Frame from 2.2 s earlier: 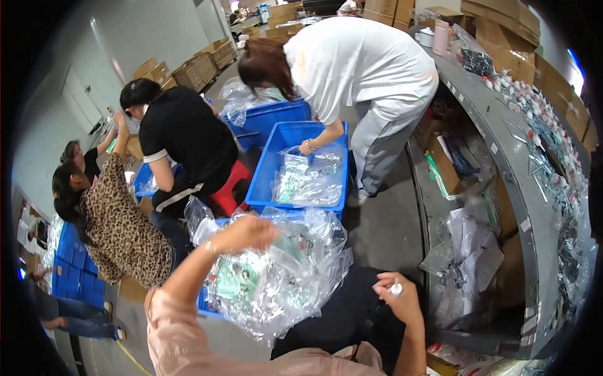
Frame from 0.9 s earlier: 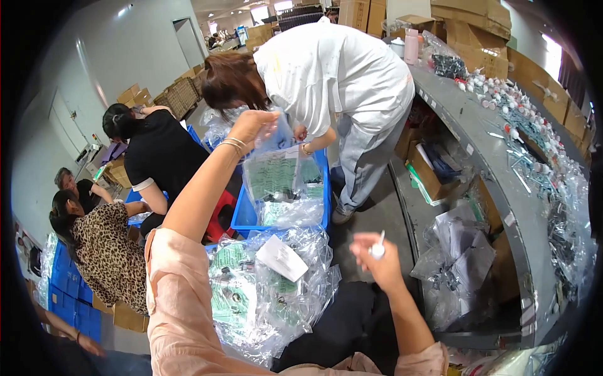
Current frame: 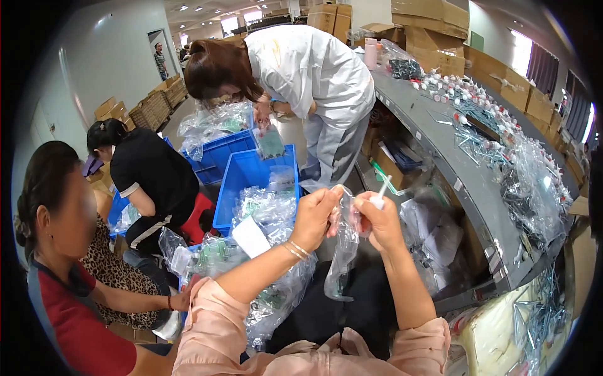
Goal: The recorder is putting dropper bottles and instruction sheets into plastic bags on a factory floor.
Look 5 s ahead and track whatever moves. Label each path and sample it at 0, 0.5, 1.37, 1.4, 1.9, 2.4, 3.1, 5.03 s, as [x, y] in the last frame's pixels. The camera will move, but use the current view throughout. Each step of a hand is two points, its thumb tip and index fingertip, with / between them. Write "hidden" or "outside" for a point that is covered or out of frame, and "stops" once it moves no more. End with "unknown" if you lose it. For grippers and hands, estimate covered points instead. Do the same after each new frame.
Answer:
white-capped dropper bottle: [376, 202] [405, 235] hidden hidden hidden hidden hidden hidden
clear plastic bag with instruction sheet: [343, 246] [354, 269] [382, 310] [383, 311] [337, 230] [281, 264] hidden hidden
left hand: [338, 188]/[335, 209] [365, 237]/[374, 225] [386, 283]/[379, 281] [387, 283]/[379, 281] [318, 177]/[315, 178] [280, 242]/[270, 242] [367, 281]/[375, 267] [244, 143]/[241, 147]
right hand: [356, 201]/[354, 205] [387, 245]/[388, 248] [381, 301]/[381, 292] [381, 300]/[380, 290] [402, 306]/[403, 299] [400, 329]/[401, 322] unknown

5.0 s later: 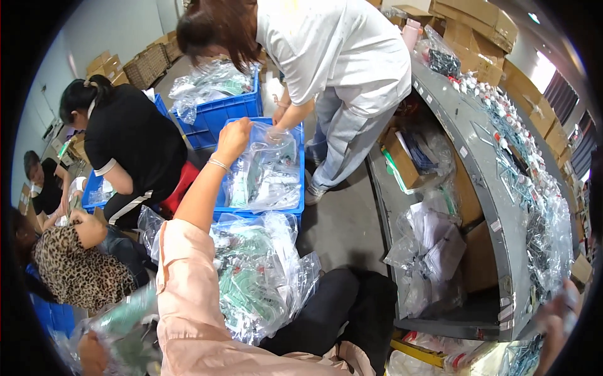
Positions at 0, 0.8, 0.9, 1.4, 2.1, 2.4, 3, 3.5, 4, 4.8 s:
clear plastic bag with instruction sheet: [256, 169] [245, 232] [244, 242] [218, 229] hidden hidden hidden hidden hidden hidden
white-capped dropper bottle: hidden hidden hidden [282, 225] [374, 267] [385, 270] [354, 232] hidden hidden [243, 142]
clear plastic bag with instruction sheet: hidden hidden hidden hidden [266, 191] [271, 188] [257, 160] [270, 209] [250, 215] [213, 193]
left hand: [250, 124]/[245, 128] [250, 158]/[240, 163] [250, 162]/[242, 166] [214, 182]/[209, 179] [270, 199]/[269, 196] [256, 173]/[256, 174] [243, 128]/[240, 128] [257, 142]/[253, 141] [251, 161]/[251, 156] [163, 137]/[168, 141]

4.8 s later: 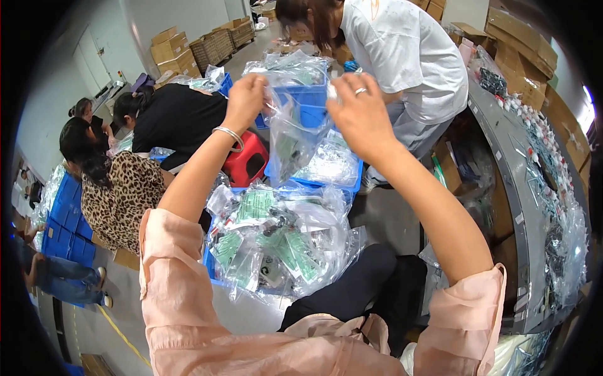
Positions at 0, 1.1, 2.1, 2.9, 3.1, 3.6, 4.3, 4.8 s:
clear plastic bag with instruction sheet: hidden [327, 166] [332, 140] [434, 200] [434, 235] [404, 278] [423, 287] [425, 288]
left hand: [266, 83]/[267, 89] [329, 150]/[325, 152] [337, 103]/[331, 101] [437, 139]/[434, 130] [442, 179]/[441, 184] [424, 231]/[412, 235] [444, 231]/[428, 231] [440, 234]/[425, 236]
right hand: [337, 120]/[332, 106] [367, 258]/[362, 251] [382, 225]/[376, 217] [456, 160]/[447, 162] [471, 187]/[460, 189] [450, 265]/[475, 242] unknown

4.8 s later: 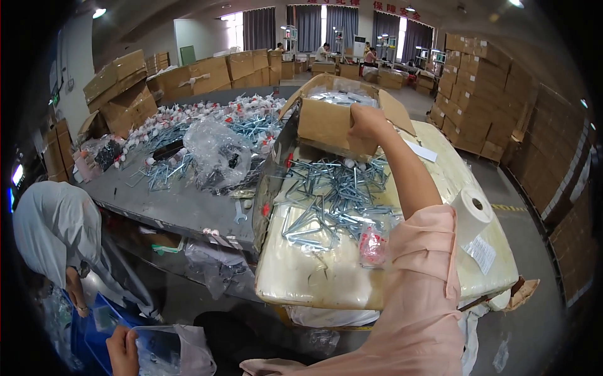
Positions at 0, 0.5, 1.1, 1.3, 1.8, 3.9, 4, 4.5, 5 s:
clear plastic bag with instruction sheet: [174, 352] [172, 344] [165, 333] [163, 329] [146, 329] [151, 353] [152, 351] [168, 368] outside
small open cardboard box: [339, 119] [387, 112] [435, 156] [423, 158] [430, 165] stops
bunch of dropper bottles: hidden hidden hidden hidden hidden [330, 100] [319, 101] [124, 341] [199, 362]
left hand: [130, 333]/[132, 343] [122, 324]/[126, 336] [117, 311]/[120, 323] [111, 314]/[114, 326] [102, 329]/[105, 339] [102, 340]/[106, 343] [110, 336]/[114, 341] [130, 334]/[132, 338] [151, 344]/[156, 347]
right hand: [351, 133]/[356, 116] [413, 121]/[412, 102] [445, 165]/[448, 152] [412, 126]/[418, 120] [322, 117]/[340, 114] [318, 107]/[320, 105] [310, 108]/[311, 105] outside/[124, 350] outside/[199, 368]

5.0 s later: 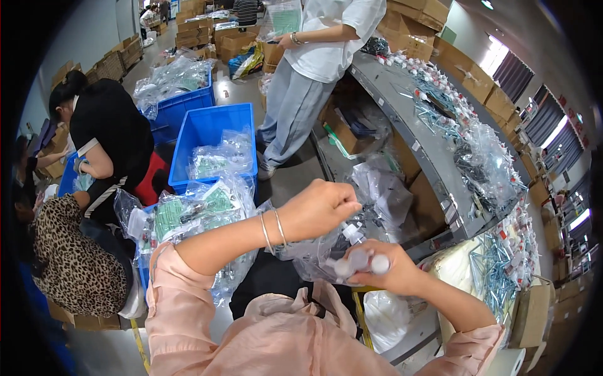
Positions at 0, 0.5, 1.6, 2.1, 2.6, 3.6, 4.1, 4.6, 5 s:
clear plastic bag with instruction sheet: [320, 249] [316, 273] [316, 297] [325, 306] [335, 312] [329, 278] [327, 270] stops
bunch of dropper bottles: [358, 258] [358, 305] [372, 294] [365, 301] [378, 293] [344, 276] [355, 276] stops
left hand: [358, 206]/[346, 209] [355, 226]/[352, 227] [355, 260]/[346, 258] [365, 269]/[353, 264] [371, 272]/[375, 262] [345, 246]/[356, 231] [350, 227]/[358, 213] stops
right hand: [353, 280]/[350, 260] [363, 332]/[345, 308] [354, 320]/[357, 298] [348, 321]/[346, 307] [362, 293]/[360, 285] [338, 285]/[337, 265] [355, 289]/[340, 272] [361, 284]/[347, 270] [361, 288]/[347, 276]

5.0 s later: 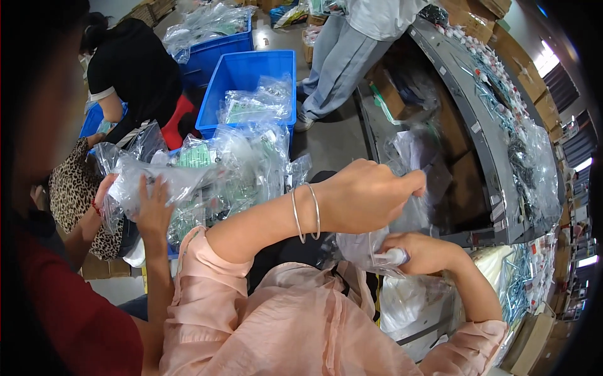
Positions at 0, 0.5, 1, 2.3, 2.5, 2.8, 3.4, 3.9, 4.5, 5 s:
clear plastic bag with instruction sheet: [367, 244] [371, 245] [380, 233] [394, 171] [355, 127] [245, 94] hidden hidden hidden hidden
bunch of dropper bottles: [391, 257] [380, 257] [388, 256] [492, 222] [479, 212] [467, 202] [454, 199] [432, 174] [431, 167] [450, 42]
clear plastic bag with instruction sheet: hidden hidden hidden hidden hidden hidden hidden [252, 113] [258, 81] [281, 25]
left hand: [399, 202]/[415, 193] [378, 218]/[377, 200] [342, 256]/[342, 257] [382, 110]/[383, 121] [331, 60]/[334, 72] [213, 35]/[222, 39] [268, 77]/[267, 82] [267, 127]/[262, 128] [252, 55]/[250, 58] outside
right hand: [394, 272]/[381, 256] [391, 268]/[382, 253] [396, 266]/[389, 253] [489, 249]/[489, 226] [483, 237]/[481, 215] [472, 222]/[466, 201] [457, 211]/[452, 195] [448, 183]/[429, 178] [434, 181]/[429, 164] [432, 54]/[435, 42]

